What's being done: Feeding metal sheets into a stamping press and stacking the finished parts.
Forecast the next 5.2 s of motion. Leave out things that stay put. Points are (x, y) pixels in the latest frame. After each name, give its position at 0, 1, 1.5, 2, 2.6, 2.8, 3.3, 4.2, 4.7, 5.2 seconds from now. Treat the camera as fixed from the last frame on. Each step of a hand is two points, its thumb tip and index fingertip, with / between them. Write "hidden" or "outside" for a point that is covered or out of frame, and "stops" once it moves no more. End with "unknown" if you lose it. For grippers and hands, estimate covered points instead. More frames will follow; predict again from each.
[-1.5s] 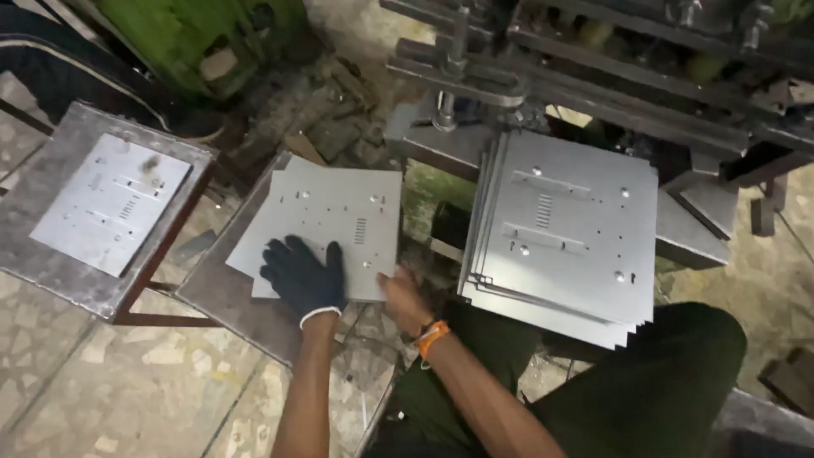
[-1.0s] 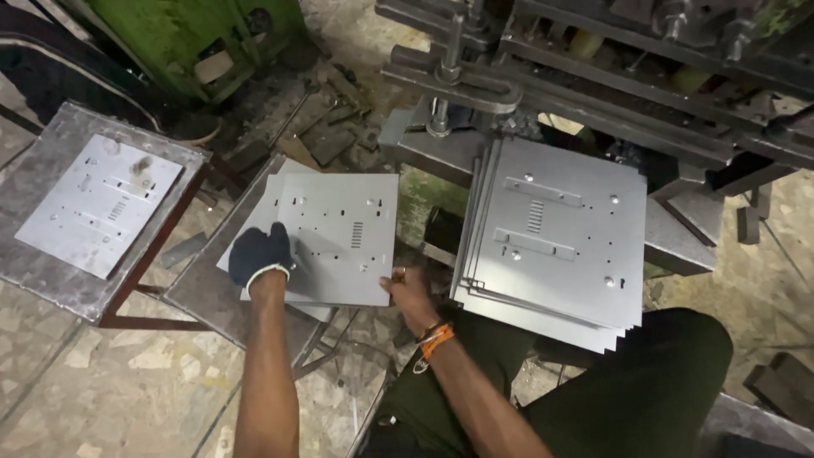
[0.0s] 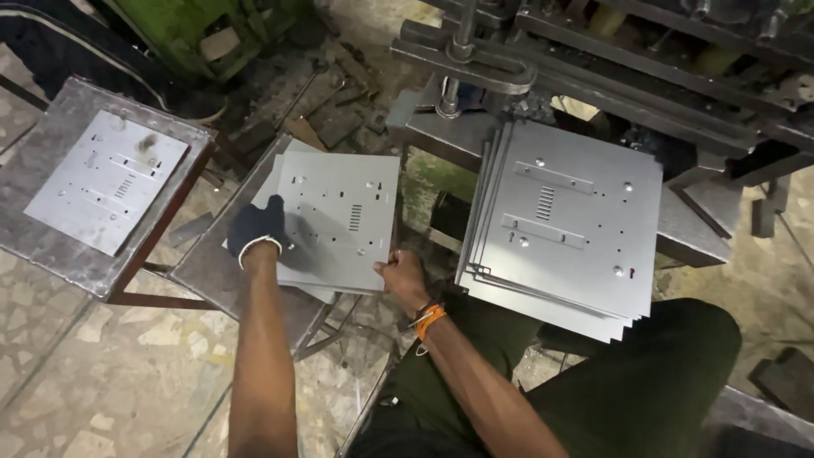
left hand: (277, 198)/(259, 215) (287, 156)/(265, 168) (272, 148)/(255, 165) (296, 152)/(295, 161) (311, 151)/(290, 164) (300, 131)/(289, 152) (331, 124)/(302, 141) (271, 214)/(259, 217) (254, 213)/(251, 215) (281, 205)/(266, 210)
right hand: (373, 263)/(379, 267) (375, 265)/(382, 265) (373, 268)/(381, 268) (395, 234)/(387, 241) (392, 247)/(385, 253) (391, 245)/(384, 246) (394, 238)/(384, 241) (369, 285)/(374, 281) (357, 276)/(357, 278) (351, 272)/(357, 267)

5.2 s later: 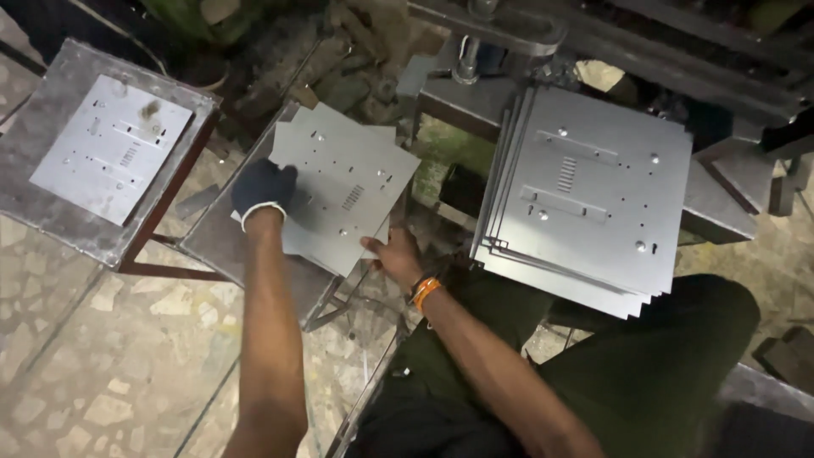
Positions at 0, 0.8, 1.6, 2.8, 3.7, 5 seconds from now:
perforated square metal sheet: (332, 187) (335, 191) (311, 190) (551, 184) (631, 122) (586, 186)
perforated square metal sheet: hidden hidden (385, 193) (323, 182) stops
left hand: (291, 169)/(275, 174) (283, 164)/(264, 175) (243, 171)/(234, 199) (397, 170)/(433, 170) (573, 99)/(574, 103) (554, 142)/(598, 158)
right hand: (363, 239)/(369, 234) (367, 237)/(369, 236) (386, 229)/(381, 224) (629, 305)/(631, 308) (727, 181)/(721, 164) (674, 172)/(681, 125)

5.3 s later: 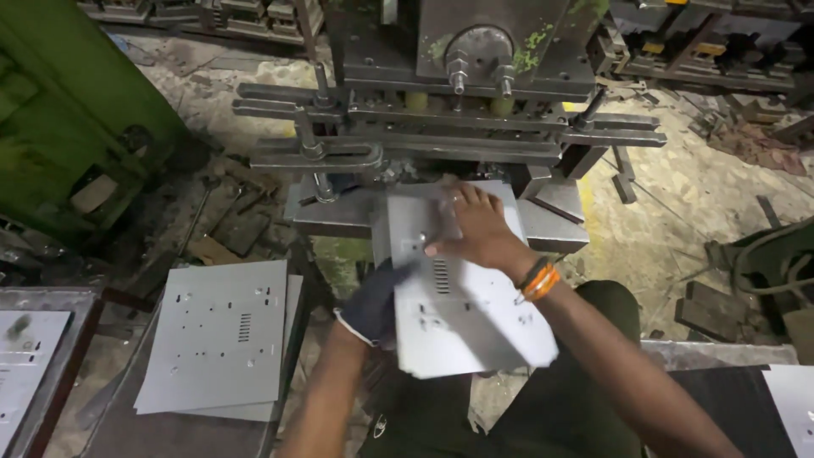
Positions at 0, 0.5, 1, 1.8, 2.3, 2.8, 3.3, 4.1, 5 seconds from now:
perforated square metal sheet: (464, 274) (465, 209) (457, 203) (450, 203) (437, 257) stops
left hand: (419, 272)/(430, 255) (412, 187)/(426, 181) (399, 183)/(408, 177) (394, 190)/(401, 187) (292, 252)/(255, 241) (194, 326)/(139, 329) (193, 318)/(158, 321) (162, 311)/(142, 350) (167, 327)/(146, 341)
right hand: (431, 257)/(447, 191) (527, 209)/(523, 209) (516, 194)/(519, 198) (507, 192)/(505, 186) (491, 223)/(502, 205) (284, 373)/(280, 362) (273, 373)/(295, 386) (260, 375)/(290, 394) (261, 376)/(288, 390)

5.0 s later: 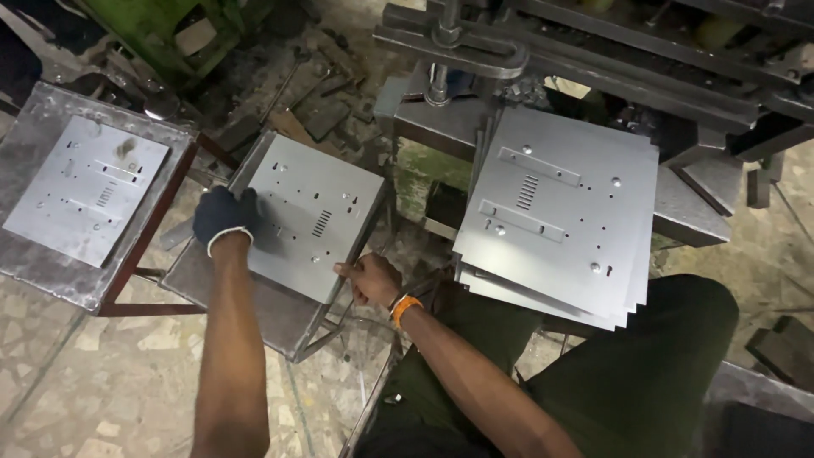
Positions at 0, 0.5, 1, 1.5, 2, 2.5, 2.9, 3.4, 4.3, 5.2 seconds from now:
left hand: (253, 192)/(232, 199) (251, 193)/(231, 199) (254, 185)/(228, 198) (248, 172)/(214, 191) (250, 165)/(216, 179) (248, 185)/(230, 207) (252, 202)/(234, 225) (251, 213)/(224, 243) (274, 231)/(253, 243) (280, 230)/(252, 243)
right hand: (334, 268)/(356, 289) (335, 269)/(349, 281) (335, 268)/(352, 281) (333, 268)/(355, 284) (333, 268)/(354, 284) (343, 270)/(346, 268) (349, 281)/(345, 279) (353, 284)/(356, 284) (362, 280)/(364, 266) (362, 280)/(362, 262)

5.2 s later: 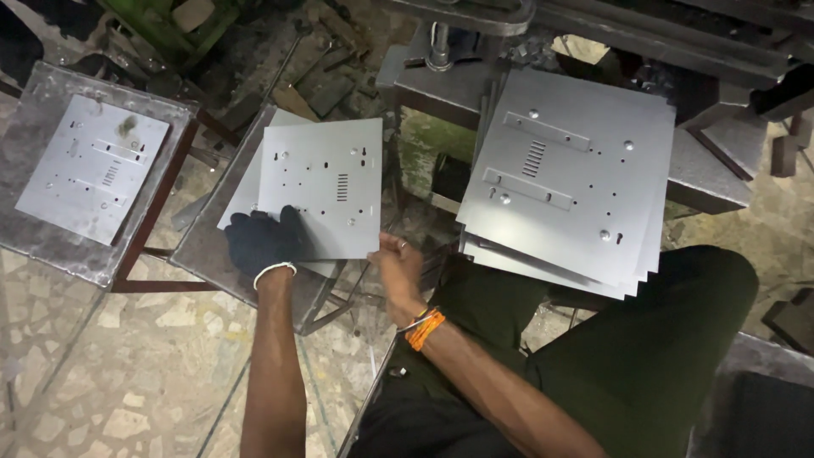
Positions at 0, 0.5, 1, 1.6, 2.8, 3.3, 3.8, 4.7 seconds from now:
perforated square metal sheet: (319, 188) (318, 190) (319, 185) (396, 215) (574, 285) (572, 282) (568, 218) (580, 246)
left hand: (290, 208)/(263, 222) (293, 210)/(262, 224) (282, 203)/(256, 215) (301, 138)/(333, 142) (487, 172)/(496, 184) (532, 192)/(539, 151) (562, 99)/(529, 80) (542, 78)/(532, 86)
right hand: (375, 255)/(374, 237) (348, 250)/(342, 247) (365, 238)/(361, 231) (463, 320)/(459, 289) (711, 265)/(700, 266) (699, 236)/(697, 236) (697, 174)/(700, 167) (643, 301)/(651, 268)

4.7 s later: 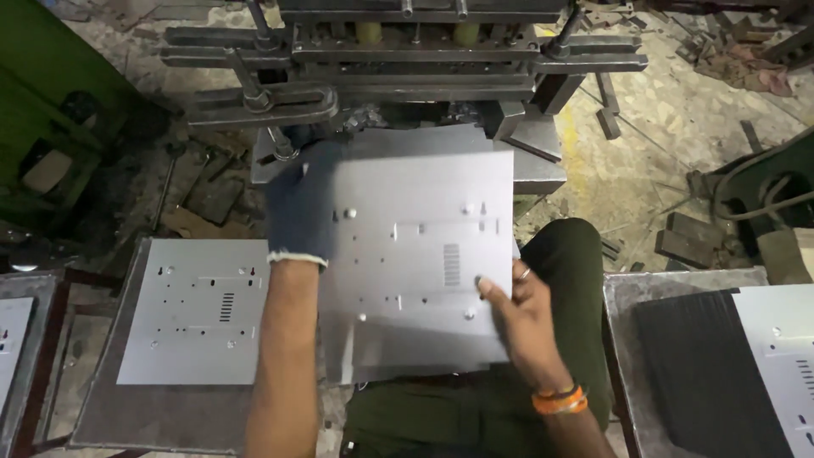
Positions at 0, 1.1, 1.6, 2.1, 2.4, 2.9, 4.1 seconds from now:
perforated square metal sheet: (415, 261) (424, 139) (422, 141) (418, 136) (415, 138) (416, 140) (435, 154)
left hand: (328, 148)/(334, 154) (365, 155)/(371, 148) (356, 146)/(365, 146) (348, 145)/(352, 145) (342, 144)/(350, 147) (340, 144)/(347, 142) (372, 160)/(390, 143)
right hand: (477, 286)/(476, 258) (496, 143)/(487, 134) (490, 143)/(490, 147) (487, 136)/(492, 128) (484, 137)/(486, 131) (483, 137)/(482, 137) (503, 141)/(504, 128)

